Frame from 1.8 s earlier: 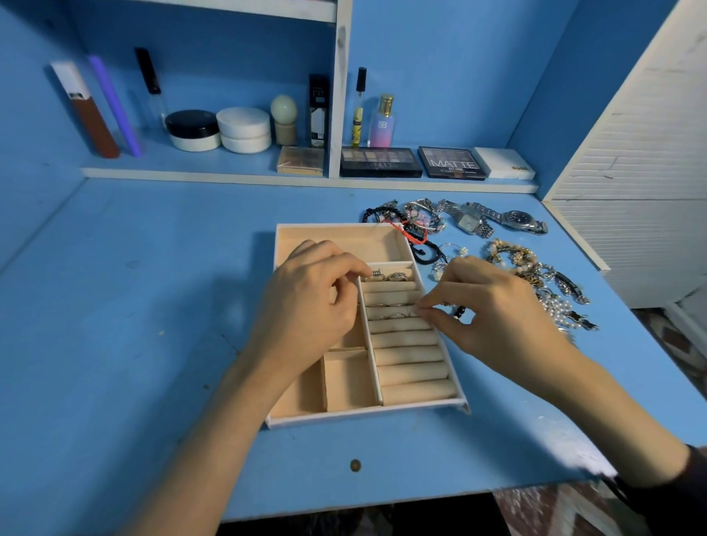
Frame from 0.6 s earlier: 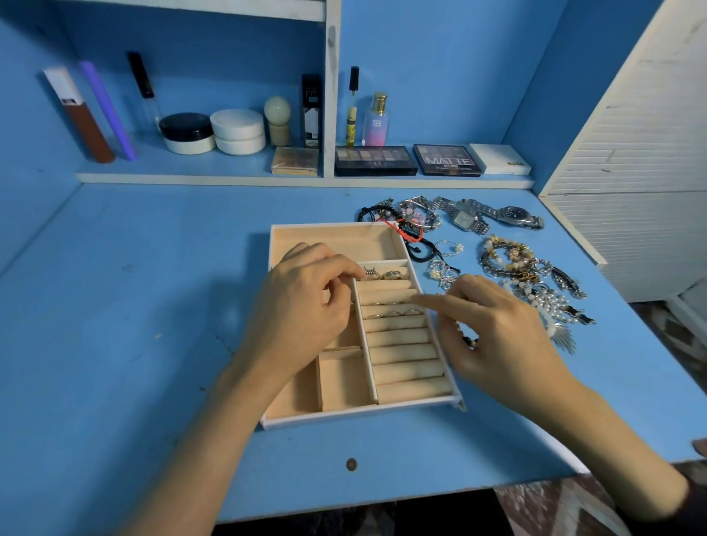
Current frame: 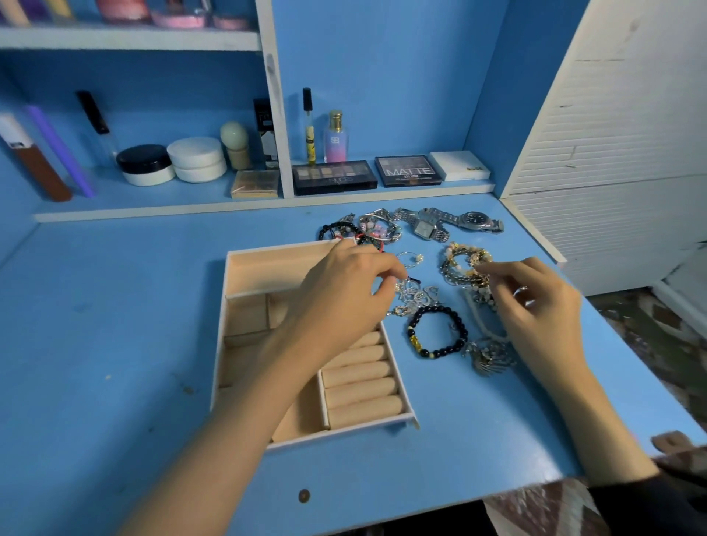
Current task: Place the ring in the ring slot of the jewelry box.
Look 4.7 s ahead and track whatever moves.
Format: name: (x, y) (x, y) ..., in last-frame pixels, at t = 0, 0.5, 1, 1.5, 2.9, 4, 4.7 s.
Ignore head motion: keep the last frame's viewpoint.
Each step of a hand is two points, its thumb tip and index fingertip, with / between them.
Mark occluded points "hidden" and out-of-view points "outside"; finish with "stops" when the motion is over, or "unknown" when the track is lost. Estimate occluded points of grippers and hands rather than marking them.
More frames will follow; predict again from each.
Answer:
slim silver band ring: hidden hidden hidden hidden hidden (500, 294) (426, 280)
small silver ring: hidden hidden hidden hidden (500, 288) (527, 273) (503, 278)
white bead bracelet: (484, 316) (484, 316) (484, 316) (453, 327) (445, 335) stops
black bead bracelet with gold charm: (436, 332) (436, 332) (436, 332) (424, 343) (413, 341) stops
left hand: (393, 269)/(410, 270) (448, 313)/(456, 295) (433, 290)/(457, 269) (430, 303)/(445, 327) (495, 282)/(495, 272) (505, 298)/(508, 286) (431, 283)/(433, 283)
right hand: (496, 278)/(474, 269) (515, 282)/(484, 274) (556, 298)/(519, 289) (544, 308)/(501, 288) (510, 290)/(505, 280) (532, 269)/(532, 272) (505, 280)/(506, 283)

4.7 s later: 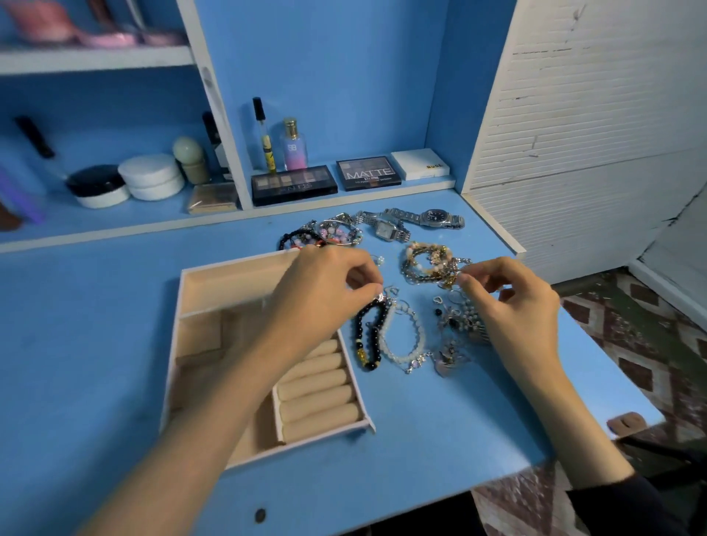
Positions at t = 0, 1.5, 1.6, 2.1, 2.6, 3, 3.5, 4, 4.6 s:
slim silver band ring: (381, 283) (298, 354) (297, 355) (289, 349) (289, 349) (289, 349) (289, 349) hidden hidden
small silver ring: (458, 274) (328, 322) (325, 322) (312, 338) (308, 348) (313, 343) stops
left hand: (384, 286)/(386, 286) (290, 360)/(299, 360) (291, 357)/(301, 355) (248, 331)/(274, 313) (251, 331)/(275, 321) (251, 331)/(276, 321) (258, 330)/(281, 320) (377, 281)/(391, 274) (407, 295)/(406, 295)
right hand: (460, 276)/(461, 279) (333, 323)/(338, 330) (331, 324)/(335, 329) (317, 329)/(324, 340) (312, 343)/(310, 344) (339, 354)/(313, 348) (368, 324)/(341, 313) (452, 283)/(428, 272) (473, 276)/(449, 263)

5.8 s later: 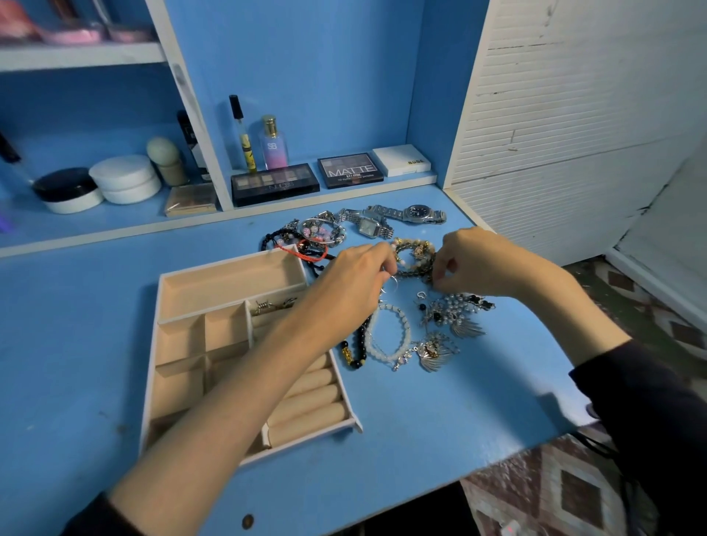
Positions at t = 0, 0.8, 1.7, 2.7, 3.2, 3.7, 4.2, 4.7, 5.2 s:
large thin silver ring: (390, 281) (334, 268) (263, 339) (270, 367) (278, 375) (278, 379) hidden hidden hidden
small sparkly silver ring: (435, 284) (404, 277) (311, 339) (337, 297) (329, 307) (331, 307) (349, 289) (454, 271) hidden
left hand: (391, 266)/(397, 265) (329, 272)/(341, 252) (253, 336)/(259, 332) (272, 359)/(276, 350) (273, 384)/(292, 370) (282, 362)/(298, 357) (304, 334)/(321, 331) (419, 304)/(424, 309) (421, 301)/(425, 309)
right hand: (434, 280)/(434, 283) (406, 278)/(403, 275) (320, 335)/(310, 335) (340, 300)/(324, 292) (336, 306)/(322, 300) (341, 306)/(328, 300) (358, 292)/(342, 286) (454, 269)/(454, 271) (450, 280)/(447, 280)

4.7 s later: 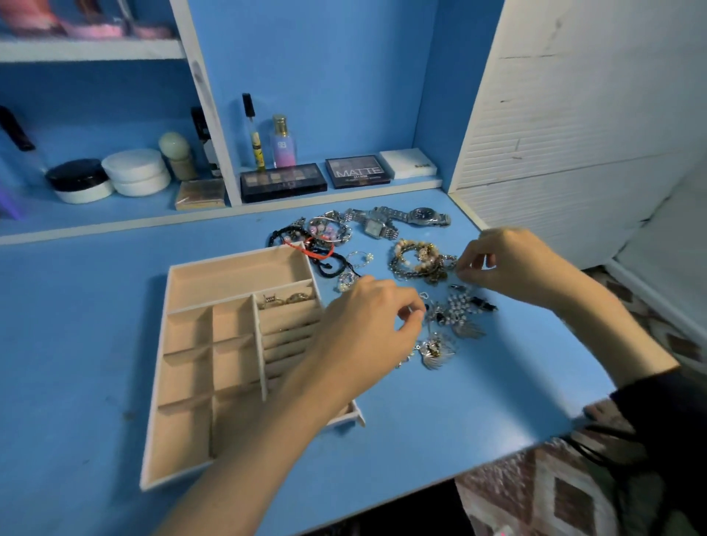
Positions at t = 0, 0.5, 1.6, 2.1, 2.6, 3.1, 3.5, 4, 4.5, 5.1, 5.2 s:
silver wire ring: hidden (454, 284) (452, 255) (453, 252) (454, 254) (457, 251) (448, 259) (448, 260) (446, 262) (434, 268) (425, 270)
delicate silver ring: hidden hidden hidden hidden hidden hidden hidden hidden (397, 279) (364, 273) (338, 283)
silver earring with black bead: hidden hidden (428, 312) (419, 306) (411, 301) (403, 296) stops
left hand: (424, 303)/(428, 309) (426, 300)/(429, 309) (417, 297)/(443, 291) (454, 283)/(443, 268) (441, 267)/(442, 265) (364, 258)/(379, 254) (349, 271)/(367, 276) (389, 269)/(409, 267) (407, 282)/(399, 271) (370, 276)/(366, 271) (343, 284)/(339, 283)
right hand: (458, 271)/(458, 273) (453, 282)/(451, 282) (460, 256)/(461, 260) (460, 253)/(462, 257) (461, 259)/(463, 260) (464, 257)/(465, 258) (452, 262)/(453, 266) (452, 264)/(452, 266) (450, 265)/(450, 268) (436, 271)/(440, 274) (426, 273)/(428, 277)

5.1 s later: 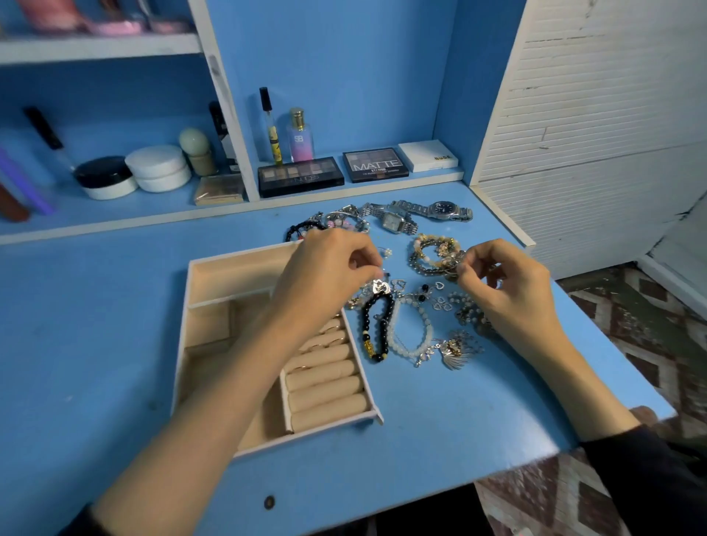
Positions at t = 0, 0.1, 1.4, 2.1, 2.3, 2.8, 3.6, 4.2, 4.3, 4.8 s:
silver wire ring: (456, 264) (446, 266) (322, 355) hidden hidden hidden hidden hidden hidden hidden
delicate silver ring: (383, 269) (357, 278) (303, 325) (349, 352) (350, 353) (352, 358) (342, 360) (334, 361) stops
left hand: (389, 272)/(385, 266) (361, 280)/(357, 279) (297, 328)/(293, 323) (345, 351)/(338, 359) (346, 355)/(350, 352) (339, 364)/(352, 355) (353, 273)/(378, 259) (341, 270)/(375, 282) (341, 265)/(375, 276) (346, 262)/(378, 271)
right hand: (458, 267)/(462, 270) (447, 270)/(450, 273) (326, 353)/(328, 355) (374, 272)/(371, 279) (384, 266)/(380, 273) (427, 241)/(419, 248) (422, 262)/(396, 267) (405, 266)/(405, 266) (395, 276)/(402, 269) (393, 281)/(396, 271)

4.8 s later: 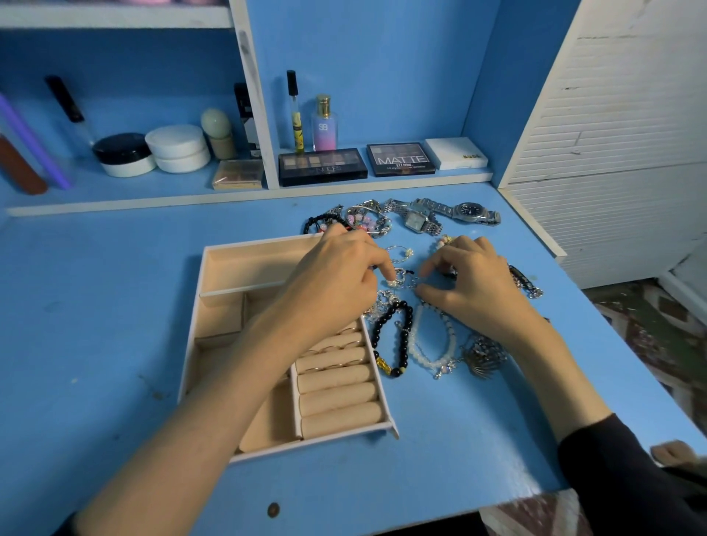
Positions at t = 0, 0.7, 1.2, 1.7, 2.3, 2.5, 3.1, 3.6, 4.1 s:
tiny silver ring: hidden (431, 274) (444, 250) (445, 251) (420, 267) (370, 299) (339, 335) (339, 355) (341, 375)
silver ring with small stone: hidden hidden hidden (419, 286) (376, 283) (334, 324) (320, 375) (321, 385) (311, 392)
left hand: (367, 261)/(399, 272) (371, 259)/(401, 268) (427, 283)/(432, 269) (428, 293)/(428, 278) (382, 285)/(382, 284) (337, 324)/(339, 322) (320, 380)/(317, 388) (323, 376)/(334, 375) (306, 380)/(326, 388)
right hand: (413, 284)/(417, 273) (429, 272)/(430, 271) (441, 249)/(450, 256) (443, 249)/(450, 256) (418, 266)/(428, 273) (368, 302)/(379, 309) (337, 337)/(351, 342) (340, 359)/(348, 362) (344, 378)/(352, 380)

